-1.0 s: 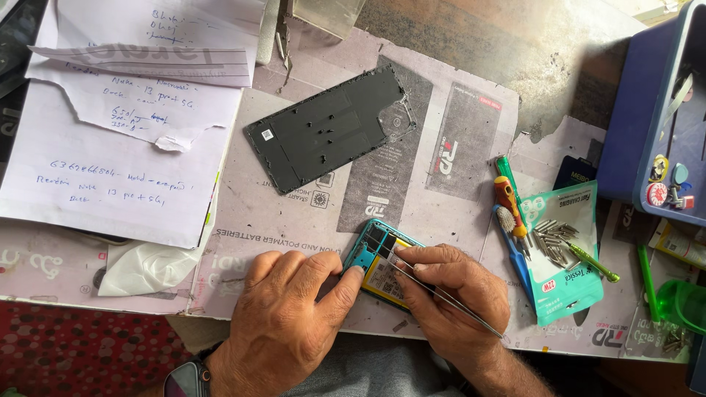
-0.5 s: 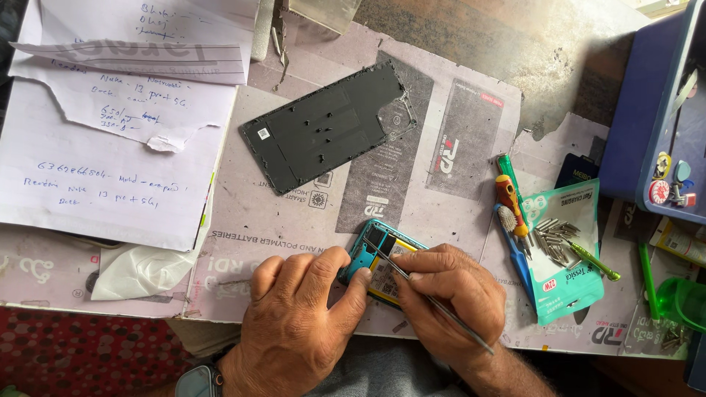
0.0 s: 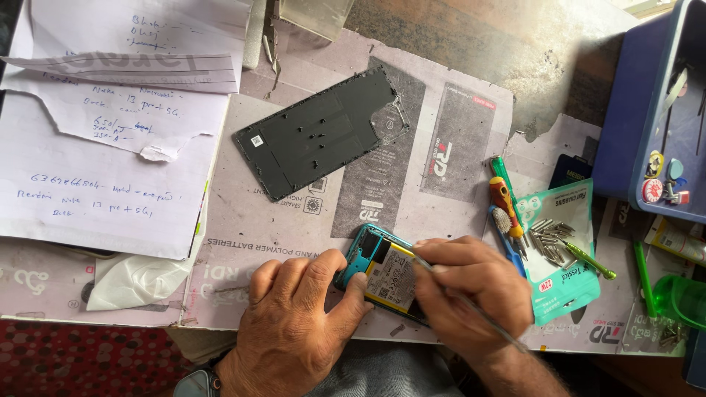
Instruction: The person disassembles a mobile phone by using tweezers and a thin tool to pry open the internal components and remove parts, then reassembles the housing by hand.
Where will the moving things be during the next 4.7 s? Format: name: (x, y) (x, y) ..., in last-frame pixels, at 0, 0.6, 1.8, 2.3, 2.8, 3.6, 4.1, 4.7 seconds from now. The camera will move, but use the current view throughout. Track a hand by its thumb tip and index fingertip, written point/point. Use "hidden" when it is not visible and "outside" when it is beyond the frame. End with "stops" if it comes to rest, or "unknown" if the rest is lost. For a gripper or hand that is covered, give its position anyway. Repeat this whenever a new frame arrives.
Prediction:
teal phone with exposed battery: (404, 285) (404, 286) (402, 283) (403, 280) (419, 278) (417, 274) (418, 272) (423, 269)
metal tweezers: (468, 302) (454, 298) (445, 292) (439, 291) (444, 312) (426, 298) (426, 300) (422, 302)
left hand: (365, 311)/(364, 276) (360, 301)/(364, 273) (353, 297)/(362, 276) (353, 293)/(364, 272) (352, 270)/(357, 257) (358, 236)/(349, 236) (290, 304)/(306, 303) (363, 230)/(353, 230)
right hand: (417, 261)/(445, 272) (408, 280)/(437, 284) (400, 276)/(424, 280) (397, 280)/(421, 282) (405, 304)/(429, 299) (397, 301)/(420, 295) stops

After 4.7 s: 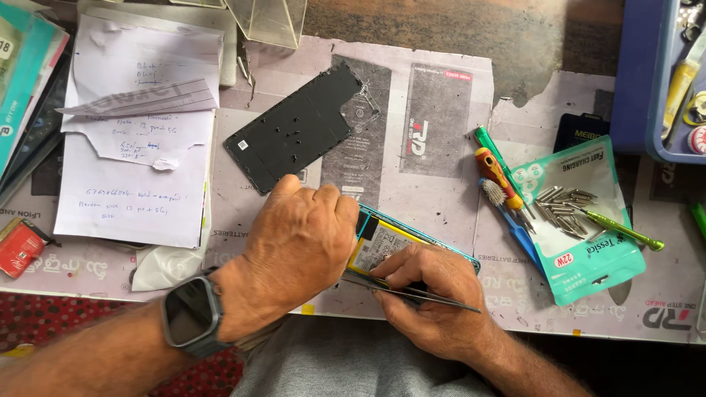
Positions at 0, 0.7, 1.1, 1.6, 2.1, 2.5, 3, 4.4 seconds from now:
teal phone with exposed battery: (404, 256) (393, 267) (399, 267) (380, 269) (344, 307) (351, 310) (348, 296) (343, 288)
metal tweezers: (413, 291) (447, 299) (418, 302) (438, 284) (462, 263) (462, 269) (463, 277) hidden
left hand: (343, 224)/(331, 224) (345, 272)/(341, 213) (353, 261)/(332, 218) (373, 269)/(368, 206) (348, 283)/(391, 242) (359, 296)/(407, 274) (358, 276)/(400, 268) (343, 194)/(400, 222)
right hand: (381, 294)/(399, 284) (439, 293)/(426, 280) (399, 311)/(415, 247) (378, 328)/(409, 260) (463, 272)/(476, 243) (407, 249)/(393, 242) (434, 252)/(393, 240) (394, 237)/(383, 235)

